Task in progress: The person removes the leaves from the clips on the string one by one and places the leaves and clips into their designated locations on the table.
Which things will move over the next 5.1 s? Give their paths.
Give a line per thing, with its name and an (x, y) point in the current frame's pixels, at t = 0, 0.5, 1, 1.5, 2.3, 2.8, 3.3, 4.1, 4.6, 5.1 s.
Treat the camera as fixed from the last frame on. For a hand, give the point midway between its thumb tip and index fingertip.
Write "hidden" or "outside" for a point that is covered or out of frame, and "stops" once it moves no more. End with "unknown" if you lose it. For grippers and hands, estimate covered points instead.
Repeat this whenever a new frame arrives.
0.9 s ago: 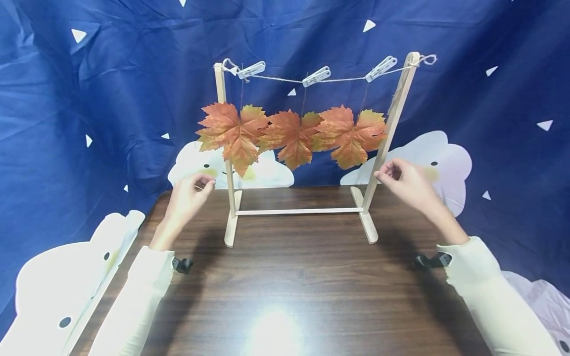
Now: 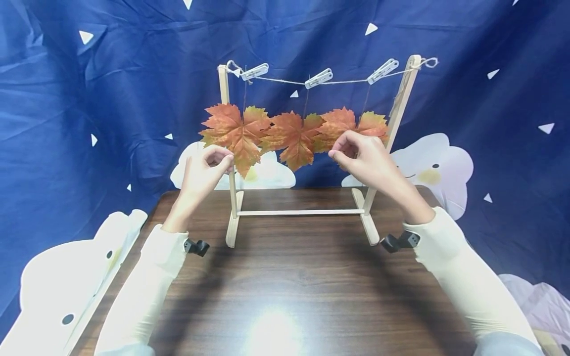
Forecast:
orange maple leaf: (240, 133) (240, 133) (240, 133) (240, 133) (246, 140) (246, 140) (245, 140) (239, 142) (234, 147) (231, 157)
white clothespin: (256, 71) (256, 71) (256, 71) (256, 71) (254, 71) (252, 71) (254, 67) (267, 55) (272, 57) (284, 64)
left hand: (240, 157) (247, 138) (248, 115) (247, 91) (254, 87) (254, 87) (253, 86) (247, 88) (239, 91) (233, 99)
right hand: (340, 153) (313, 131) (293, 98) (276, 67) (265, 65) (263, 65) (265, 59) (276, 50) (281, 52) (295, 58)

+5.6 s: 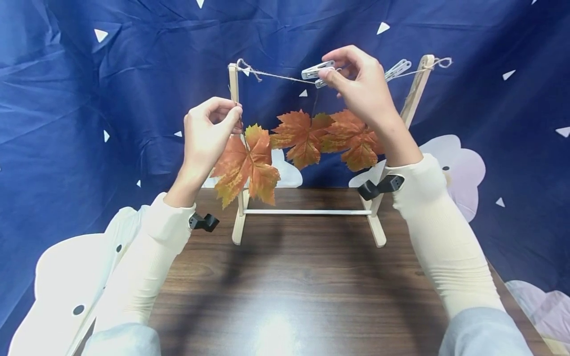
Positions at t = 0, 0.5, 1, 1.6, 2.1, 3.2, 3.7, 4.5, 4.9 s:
orange maple leaf: (248, 165) (268, 176) (288, 181) (296, 192) (297, 201) (300, 214) (299, 219) (297, 233) (294, 242)
white clothespin: (317, 70) (333, 91) (350, 107) (362, 129) (378, 147) (410, 170) (409, 175) (399, 189) (394, 196)
left hand: (247, 108) (259, 128) (265, 144) (267, 155) (261, 169) (263, 200) (262, 211) (262, 228) (263, 234)
right hand: (328, 66) (343, 85) (358, 101) (369, 127) (384, 149) (416, 172) (416, 176) (403, 189) (401, 196)

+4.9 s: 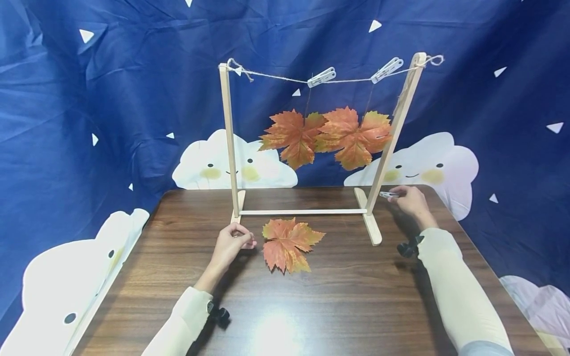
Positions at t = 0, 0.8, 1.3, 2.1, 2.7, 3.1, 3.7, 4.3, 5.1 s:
white clothespin: (389, 195) (390, 205) stops
left hand: (258, 235) (255, 251) (254, 251) (254, 243) (254, 218) (255, 199) (272, 172) (293, 143) (309, 101)
right hand: (396, 194) (400, 205) (398, 206) (402, 200) (407, 180) (407, 167) (382, 155) (360, 130) (343, 76)

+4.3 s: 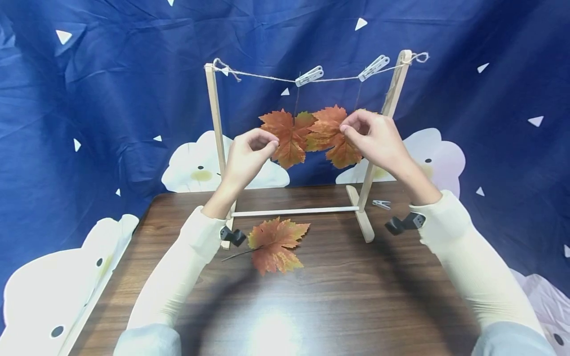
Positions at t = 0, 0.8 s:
left hand: (283, 142) (298, 101)
right hand: (349, 128) (331, 75)

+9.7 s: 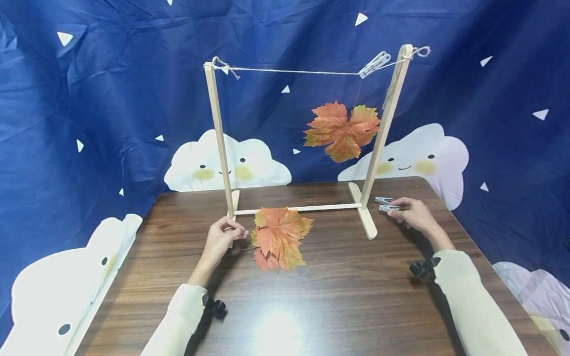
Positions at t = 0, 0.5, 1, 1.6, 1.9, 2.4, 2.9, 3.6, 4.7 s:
left hand: (248, 228) (250, 236) (252, 241) (253, 242) (252, 238) (246, 224) (246, 209) (263, 182) (321, 119)
right hand: (395, 209) (395, 211) (395, 212) (396, 213) (395, 213) (398, 207) (402, 191) (395, 155) (396, 77)

